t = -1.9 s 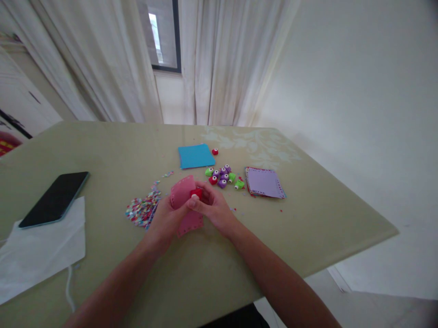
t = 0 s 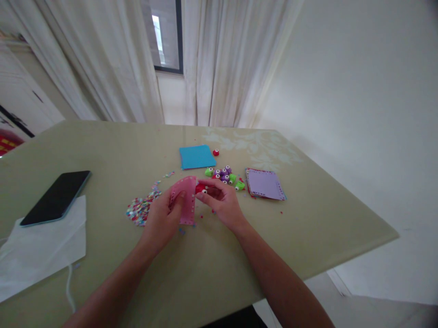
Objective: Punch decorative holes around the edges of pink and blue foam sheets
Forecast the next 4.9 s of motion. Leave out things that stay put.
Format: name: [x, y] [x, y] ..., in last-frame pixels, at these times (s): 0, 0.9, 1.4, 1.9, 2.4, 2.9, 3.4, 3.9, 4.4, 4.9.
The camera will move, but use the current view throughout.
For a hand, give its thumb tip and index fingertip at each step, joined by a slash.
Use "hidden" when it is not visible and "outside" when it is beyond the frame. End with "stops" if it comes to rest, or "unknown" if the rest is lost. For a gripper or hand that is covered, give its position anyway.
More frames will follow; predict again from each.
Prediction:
pink foam sheet: [185, 200] [191, 211] [189, 212] [188, 216] [188, 213] [188, 214] [183, 215] [161, 201] [140, 186] [180, 204]
red craft punch: [201, 189] [201, 194] [199, 196] [197, 196] [198, 198] [198, 198] [195, 193] [220, 180] [214, 184] [214, 184]
purple craft punch: hidden hidden hidden hidden hidden hidden hidden hidden [175, 209] [197, 185]
left hand: [186, 194]/[187, 198] [197, 198]/[198, 202] [197, 196]/[199, 201] [197, 192]/[198, 201] [202, 202]/[203, 198] [203, 200]/[203, 200] [195, 190]/[195, 197] unknown
right hand: [195, 195]/[197, 183] [198, 190]/[203, 189] [197, 191]/[203, 190] [199, 189]/[198, 191] [184, 210]/[186, 197] [187, 205]/[189, 203] [192, 199]/[193, 188] [220, 182]/[218, 172] [173, 212]/[171, 204] [188, 191]/[197, 175]

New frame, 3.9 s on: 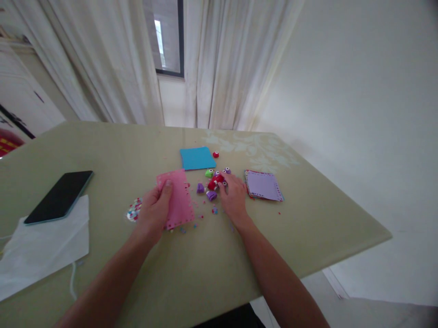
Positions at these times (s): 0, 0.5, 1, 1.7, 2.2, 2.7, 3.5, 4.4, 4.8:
pink foam sheet: [163, 200] [142, 186] [181, 203] [178, 203] [181, 206] [184, 211] [187, 212] [186, 216] [184, 215]
purple craft punch: hidden [175, 209] [198, 184] [198, 183] [198, 185] [195, 185] [194, 187] [189, 190] [191, 192]
right hand: [220, 183]/[217, 173] [173, 212]/[172, 204] [189, 191]/[197, 176] [188, 192]/[199, 180] [189, 192]/[199, 180] [195, 182]/[198, 182] [191, 188]/[198, 183] [193, 186]/[194, 184] [183, 198]/[183, 190]

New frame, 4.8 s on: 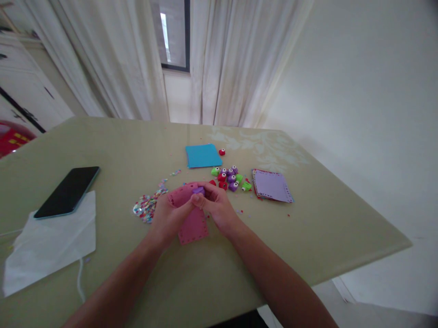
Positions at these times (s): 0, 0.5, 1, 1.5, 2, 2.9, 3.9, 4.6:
pink foam sheet: [190, 214] [193, 213] [190, 208] [181, 203] [143, 194] [183, 211] [186, 213] [186, 213]
purple craft punch: [198, 192] [200, 190] [218, 172] [217, 183] [217, 183] hidden hidden hidden
green craft punch: hidden hidden hidden hidden [171, 208] [203, 188] [202, 189] [199, 189]
left hand: [204, 196]/[203, 191] [203, 193]/[204, 190] [185, 180]/[187, 196] [168, 172]/[168, 193] [153, 164]/[151, 181] [192, 189]/[195, 186] [197, 188]/[190, 189] [199, 190]/[193, 192]
right hand: [190, 197]/[189, 188] [188, 198]/[192, 190] [213, 176]/[214, 169] [211, 184]/[209, 178] [174, 213]/[171, 203] [198, 185]/[203, 191] [200, 182]/[197, 185] [199, 183]/[198, 184]

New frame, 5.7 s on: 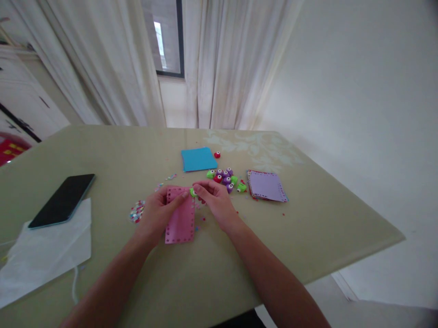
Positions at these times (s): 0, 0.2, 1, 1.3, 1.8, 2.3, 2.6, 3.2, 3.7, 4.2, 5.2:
pink foam sheet: [181, 215] [183, 216] [185, 216] [184, 217] [185, 220] [187, 226] [189, 225] [187, 223] [185, 223] [187, 223] [185, 213]
green craft punch: [194, 192] [194, 193] [192, 193] [194, 192] [190, 193] [186, 194] [187, 192] [191, 196] [189, 196] [190, 192] [203, 188]
left hand: [191, 191]/[186, 194] [191, 191]/[187, 193] [192, 193]/[189, 192] [195, 195]/[189, 193] [200, 197]/[194, 192] [200, 201]/[192, 190] [197, 196]/[192, 189] [200, 203]/[190, 194] [199, 202]/[189, 195] [200, 200]/[192, 188] [189, 192]/[184, 192]
right hand: [192, 186]/[193, 187] [193, 186]/[193, 187] [191, 188]/[192, 186] [192, 186]/[196, 185] [191, 187]/[199, 196] [190, 189]/[195, 192] [192, 189]/[194, 190] [180, 205]/[178, 192] [183, 203]/[177, 194] [185, 195]/[185, 186] [201, 190]/[197, 183]

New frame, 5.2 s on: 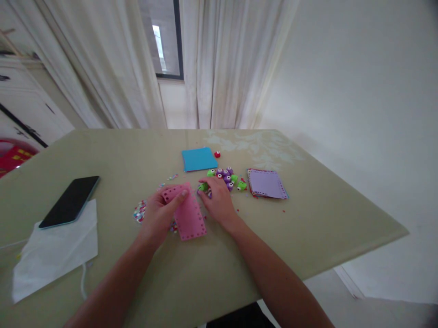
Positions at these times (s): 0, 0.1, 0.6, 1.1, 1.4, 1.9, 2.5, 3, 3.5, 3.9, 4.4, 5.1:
pink foam sheet: [186, 211] [187, 212] [182, 211] [186, 211] [188, 205] [199, 190] [189, 182] [188, 188] stops
left hand: [190, 191]/[185, 191] [190, 192]/[185, 192] [170, 185]/[178, 191] [186, 189]/[180, 189] [178, 186]/[173, 186] [202, 214]/[190, 177] [179, 186]/[180, 185] [179, 185]/[179, 183] [182, 187]/[180, 185] [181, 187]/[185, 184] [169, 180]/[184, 178] [176, 184]/[186, 180]
right hand: [202, 190]/[198, 183] [206, 185]/[203, 177] [183, 199]/[180, 190] [181, 200]/[175, 201] [191, 190]/[187, 194] [211, 177]/[213, 174] [211, 176]/[210, 174] [206, 177]/[208, 177] [208, 177]/[209, 176] [209, 176]/[211, 175] stops

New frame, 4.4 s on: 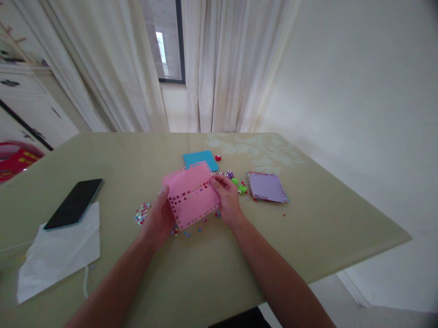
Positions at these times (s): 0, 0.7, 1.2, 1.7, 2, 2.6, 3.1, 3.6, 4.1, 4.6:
pink foam sheet: [192, 194] [192, 192] [191, 192] [191, 191] [193, 189] [188, 195] [186, 193] [184, 194] [183, 196] [187, 195]
left hand: [170, 183]/[185, 181] [178, 187]/[187, 183] [190, 195]/[188, 192] [187, 191]/[184, 191] [184, 190]/[182, 190] [189, 195]/[186, 192] [184, 195]/[188, 187] [183, 193]/[188, 185] [182, 195]/[187, 188] [183, 192]/[188, 192]
right hand: [210, 179]/[212, 178] [212, 179]/[214, 177] [211, 179]/[213, 177] [211, 179]/[214, 177] [212, 179]/[216, 176] [207, 181]/[210, 180] [205, 182]/[203, 185] [203, 184]/[201, 186] [200, 186]/[200, 191] [206, 181]/[205, 186]

